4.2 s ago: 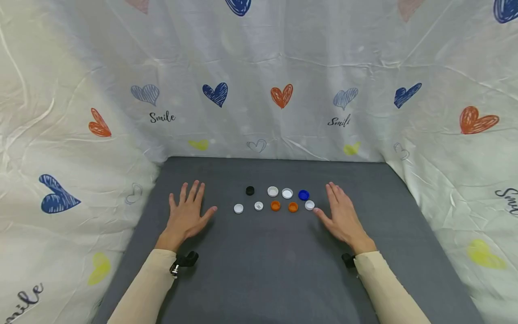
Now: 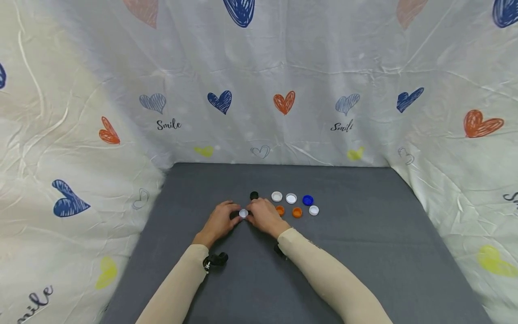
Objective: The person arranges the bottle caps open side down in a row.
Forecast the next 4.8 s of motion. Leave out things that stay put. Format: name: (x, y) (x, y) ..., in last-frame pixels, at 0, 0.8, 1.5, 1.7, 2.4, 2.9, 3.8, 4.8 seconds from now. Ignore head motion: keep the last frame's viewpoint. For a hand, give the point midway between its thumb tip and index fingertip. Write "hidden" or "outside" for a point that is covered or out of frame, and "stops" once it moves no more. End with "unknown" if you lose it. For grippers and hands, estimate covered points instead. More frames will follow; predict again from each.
white bottle cap with green logo: (243, 213) (246, 207) (250, 206) (251, 209) (252, 215) (253, 214) (249, 215) (250, 217)
right hand: (244, 214) (246, 208) (250, 208) (251, 210) (252, 217) (253, 217) (254, 217) (250, 220)

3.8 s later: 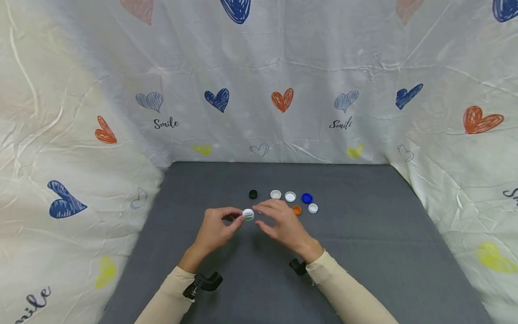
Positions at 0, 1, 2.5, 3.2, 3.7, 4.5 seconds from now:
white bottle cap with green logo: (248, 214) (248, 216) (238, 246) stops
left hand: (244, 217) (244, 219) (234, 245) (233, 240) (237, 219) (251, 206)
right hand: (253, 216) (249, 219) (239, 248) (242, 244) (255, 219) (264, 207)

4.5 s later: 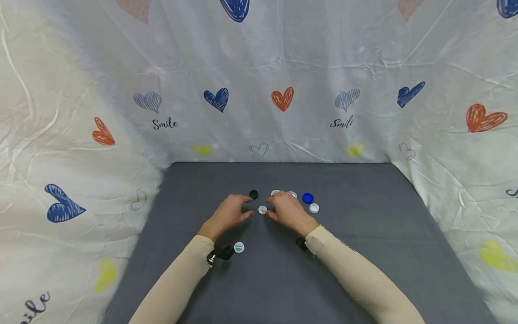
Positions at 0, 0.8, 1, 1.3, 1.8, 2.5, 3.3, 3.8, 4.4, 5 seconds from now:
left hand: (251, 206) (257, 212) (256, 213) (257, 212) (258, 212) (256, 208) (255, 208) (255, 213) stops
right hand: (265, 208) (265, 211) (265, 212) (266, 213) (264, 213) (262, 209) (258, 209) (259, 213) (259, 217) (259, 217)

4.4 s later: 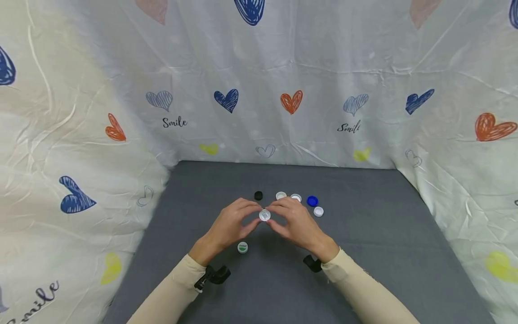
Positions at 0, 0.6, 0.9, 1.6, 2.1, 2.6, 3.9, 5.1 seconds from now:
white bottle cap with gray mark: (265, 215) (266, 213) (266, 213) (264, 211) (264, 215) (266, 214) (266, 242) (265, 255)
left hand: (260, 217) (259, 216) (259, 216) (259, 215) (260, 218) (262, 216) (264, 243) (263, 255)
right hand: (265, 217) (265, 217) (265, 215) (266, 214) (265, 218) (266, 217) (267, 245) (265, 256)

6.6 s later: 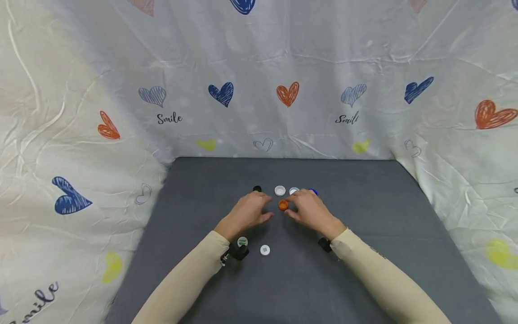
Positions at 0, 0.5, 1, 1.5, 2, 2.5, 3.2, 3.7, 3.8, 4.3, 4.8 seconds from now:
orange bottle cap: (283, 205) (283, 205) (283, 205) (283, 205) (282, 205) (277, 201) (273, 207) (273, 212) (273, 212) (272, 212) (268, 213)
left hand: (271, 208) (277, 205) (277, 207) (277, 208) (278, 205) (275, 201) (270, 210) (268, 214) (268, 213) (266, 214) (264, 217)
right hand: (284, 207) (285, 205) (285, 207) (286, 210) (282, 206) (276, 202) (272, 210) (273, 216) stops

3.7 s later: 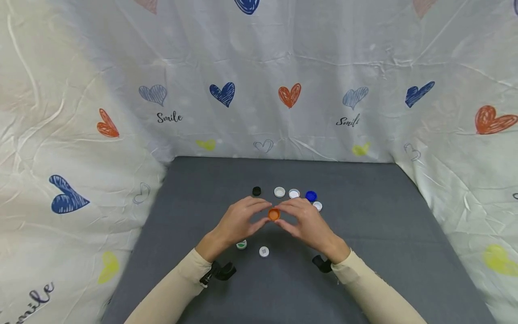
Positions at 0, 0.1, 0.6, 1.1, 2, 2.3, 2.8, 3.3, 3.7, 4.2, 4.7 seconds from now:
orange bottle cap: (274, 214) (274, 214) (272, 214) (268, 215) (283, 223) (287, 233) (284, 248) (283, 252) stops
left hand: (268, 215) (268, 214) (266, 216) (265, 218) (279, 225) (283, 235) (280, 249) (278, 253) (276, 247) (283, 222) (290, 212)
right hand: (273, 218) (273, 217) (272, 216) (273, 218) (285, 226) (288, 237) (286, 250) (283, 254) (286, 251) (300, 220) (304, 210)

